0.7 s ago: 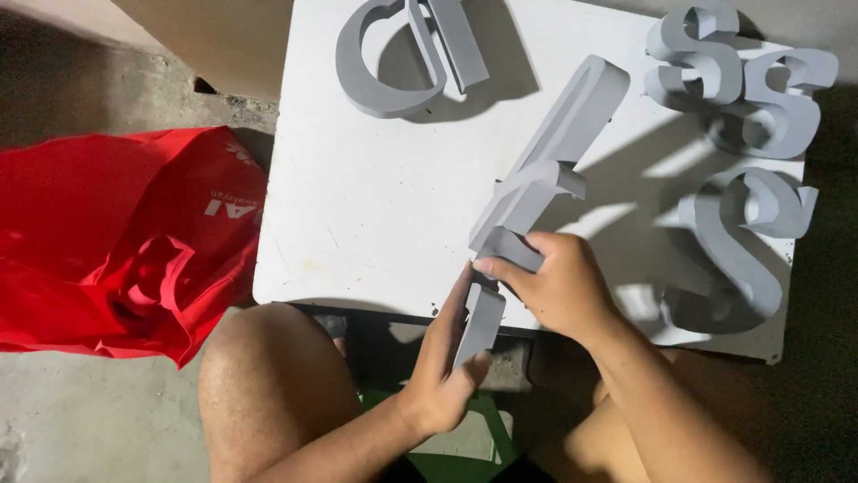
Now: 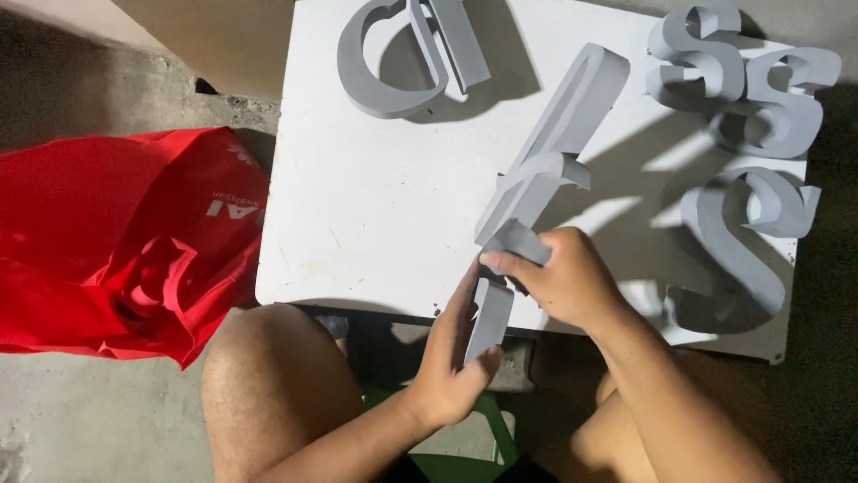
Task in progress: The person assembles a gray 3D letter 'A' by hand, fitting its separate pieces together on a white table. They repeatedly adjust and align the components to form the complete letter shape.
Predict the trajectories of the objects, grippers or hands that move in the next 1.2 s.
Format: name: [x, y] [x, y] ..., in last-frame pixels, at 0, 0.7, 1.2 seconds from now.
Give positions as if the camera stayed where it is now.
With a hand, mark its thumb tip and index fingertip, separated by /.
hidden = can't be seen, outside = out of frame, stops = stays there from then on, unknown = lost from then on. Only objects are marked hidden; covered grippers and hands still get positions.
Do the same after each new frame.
right hand: [487, 257]/[513, 276] [493, 248]/[544, 272] [501, 233]/[536, 256]

